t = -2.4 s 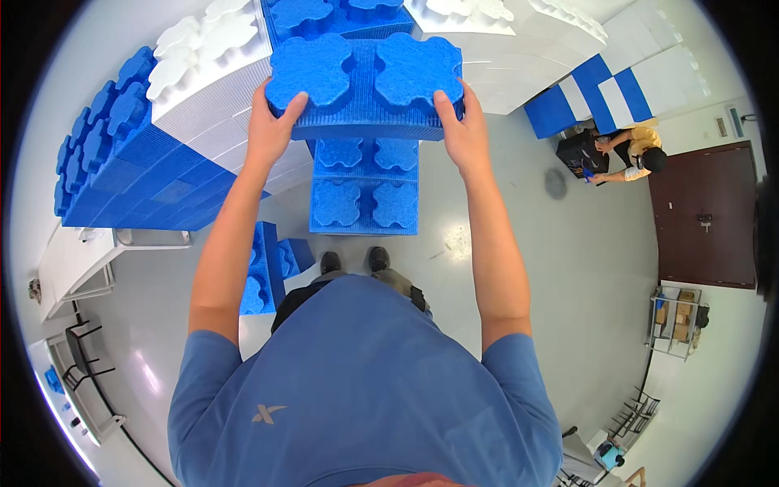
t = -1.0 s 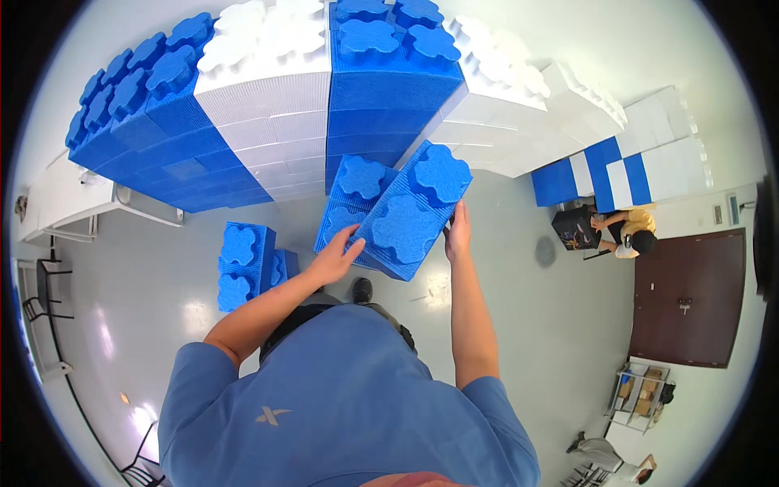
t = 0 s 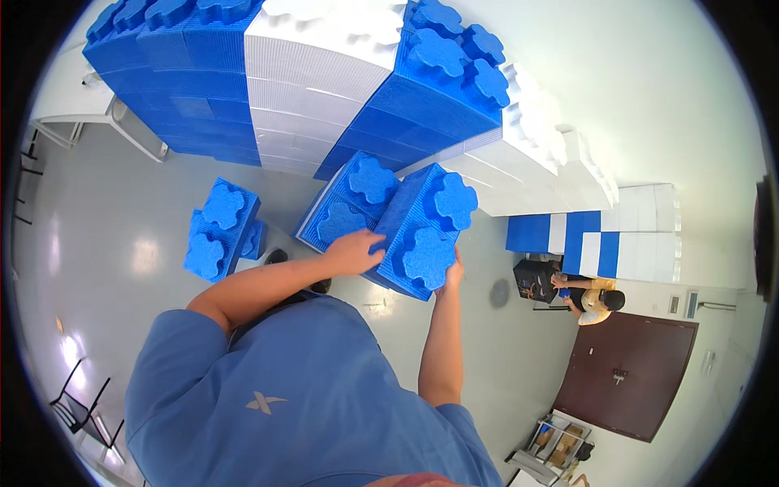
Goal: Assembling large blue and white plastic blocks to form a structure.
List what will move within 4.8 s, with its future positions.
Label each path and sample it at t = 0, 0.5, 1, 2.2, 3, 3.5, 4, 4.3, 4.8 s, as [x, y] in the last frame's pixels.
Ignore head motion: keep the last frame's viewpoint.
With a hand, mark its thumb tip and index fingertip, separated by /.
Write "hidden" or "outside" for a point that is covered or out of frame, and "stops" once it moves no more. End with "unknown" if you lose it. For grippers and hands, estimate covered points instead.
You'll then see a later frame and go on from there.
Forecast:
blue two-stud block: [432, 231] [426, 230] [423, 228] [424, 230] [419, 229] [414, 240] stops
left hand: [383, 255]/[383, 237] [413, 193]/[407, 178] [413, 193]/[410, 179] [389, 217]/[382, 213] [390, 227]/[382, 221] [383, 229]/[378, 222] [376, 236]/[370, 231] [376, 239]/[369, 235] [379, 233]/[373, 231]
right hand: [450, 248]/[447, 241] [442, 260]/[434, 252] [443, 257]/[431, 253] [446, 275]/[434, 270] [430, 267]/[421, 261] [426, 278]/[416, 270] [445, 186]/[455, 170] [425, 189]/[433, 173] [429, 188]/[435, 176]

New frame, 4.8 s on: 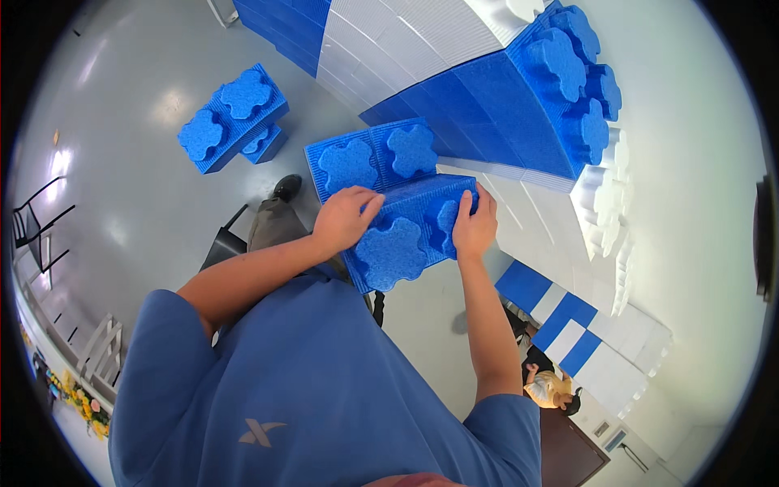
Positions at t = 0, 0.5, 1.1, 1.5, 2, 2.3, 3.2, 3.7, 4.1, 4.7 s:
blue two-stud block: [229, 117] [229, 117] [229, 117] [229, 117] [229, 117] [229, 117] [233, 116] [291, 98] [376, 132] [408, 153]
left hand: [387, 208]/[382, 201] [411, 258]/[423, 237] [400, 246]/[411, 233] [407, 243]/[419, 229] [297, 153]/[302, 147] [266, 150]/[271, 148] [222, 153]/[221, 108] [258, 150]/[257, 83] [338, 174]/[366, 108] [380, 190]/[410, 132]
right hand: [467, 194]/[479, 185] [463, 200]/[473, 192] [457, 196]/[468, 187] [468, 198]/[484, 189] [371, 198]/[381, 180] [370, 199]/[374, 185] [374, 205]/[377, 197] [374, 202]/[375, 193] [420, 230]/[424, 223] [449, 212]/[455, 203]

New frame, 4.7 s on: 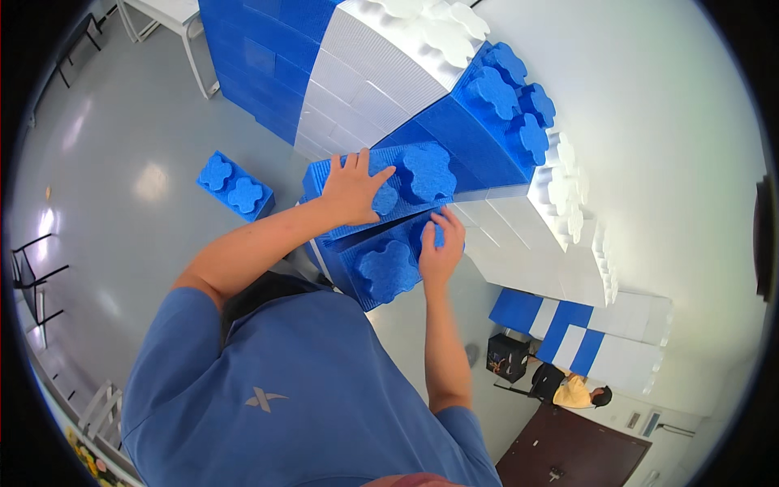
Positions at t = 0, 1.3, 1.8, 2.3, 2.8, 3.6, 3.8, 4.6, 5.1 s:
left hand: [374, 219]/[391, 169] [393, 188]/[386, 163] [398, 191]/[387, 170] [391, 180]/[384, 168] [347, 156]/[353, 162] [342, 158]/[352, 168] [347, 159]/[354, 168] [352, 160]/[357, 166] [338, 160]/[345, 163]
right hand: [432, 225]/[435, 217] [429, 156]/[446, 147] [427, 158]/[441, 146] [421, 155]/[430, 142] [421, 156]/[431, 144] [412, 154]/[422, 145] [419, 151]/[434, 141] [430, 154]/[449, 149] [436, 162]/[457, 159]

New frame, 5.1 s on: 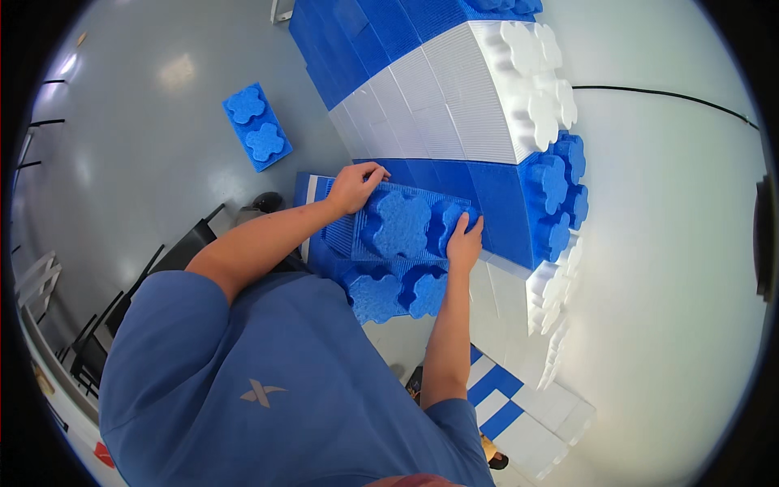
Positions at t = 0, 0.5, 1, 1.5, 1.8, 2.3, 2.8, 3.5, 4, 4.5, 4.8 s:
blue two-stud block: [424, 225] [435, 228] [427, 228] [419, 240] [420, 238] [418, 235] [409, 233] [406, 236] [395, 236] [386, 228] [386, 223]
left hand: [381, 169]/[383, 173] [398, 169]/[393, 184] [347, 175]/[340, 182] [340, 183]/[336, 192] [339, 188]/[338, 195] [360, 168]/[353, 172] [378, 177]/[376, 194] [369, 181]/[366, 193] [352, 195]/[353, 201] [315, 194]/[313, 193] [256, 172]/[257, 167]
right hand: [465, 214]/[482, 217] [478, 211]/[489, 215] [475, 210]/[487, 216] [468, 225]/[479, 229] [471, 219]/[481, 222] [471, 216]/[481, 219] [460, 219]/[472, 220] [454, 217]/[465, 217] [446, 216]/[460, 211] [438, 204]/[456, 199] [432, 244]/[454, 236]

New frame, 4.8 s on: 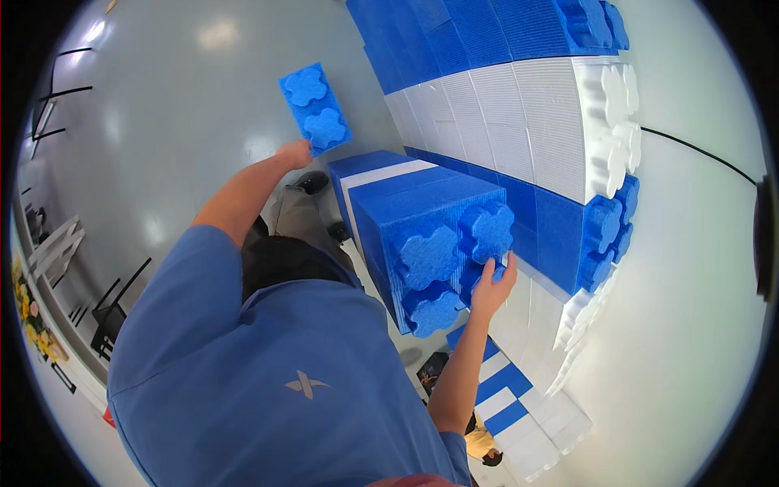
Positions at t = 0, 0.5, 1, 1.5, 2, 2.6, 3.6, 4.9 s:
stack of three blue blocks: [315, 108] [315, 108] [316, 104] [303, 116] [346, 82] [363, 114] [312, 100] [280, 87]
left hand: [313, 158]/[313, 150] [332, 142]/[331, 109] [324, 141]/[334, 101] [267, 116]/[250, 75] [165, 139]/[147, 61] [202, 107]/[197, 34] [204, 86]/[186, 38] [204, 31]/outside
right hand: [492, 263]/[512, 256] [445, 311]/[466, 307] [444, 312]/[460, 304] [442, 301]/[461, 293] [449, 288]/[470, 276] [436, 296]/[453, 283] [526, 444]/[542, 451] [250, 138]/[306, 69]

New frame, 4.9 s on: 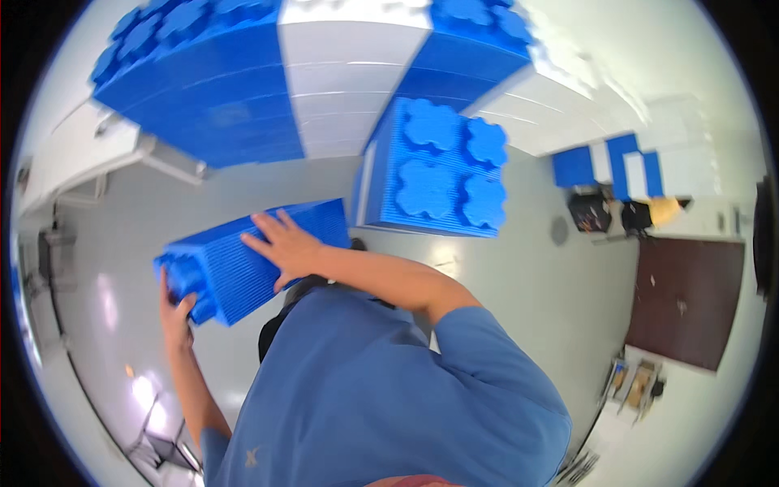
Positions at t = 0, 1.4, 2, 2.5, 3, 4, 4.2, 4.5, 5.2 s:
stack of three blue blocks: [253, 256] [244, 218] [263, 223] [231, 216] [223, 228] outside outside outside outside
left hand: [194, 296]/[169, 264] [308, 268]/[289, 223] [323, 244]/[316, 221] [189, 244]/[184, 248] [166, 248]/[166, 251] outside outside outside outside
right hand: [280, 288]/[246, 236] [237, 227]/[248, 159] [267, 192]/[271, 128] [309, 235]/[248, 172] [311, 252]/[240, 179] [483, 53]/[458, 51] [467, 21]/[451, 32] [390, 81]/[442, 79] [379, 30]/[384, 51]

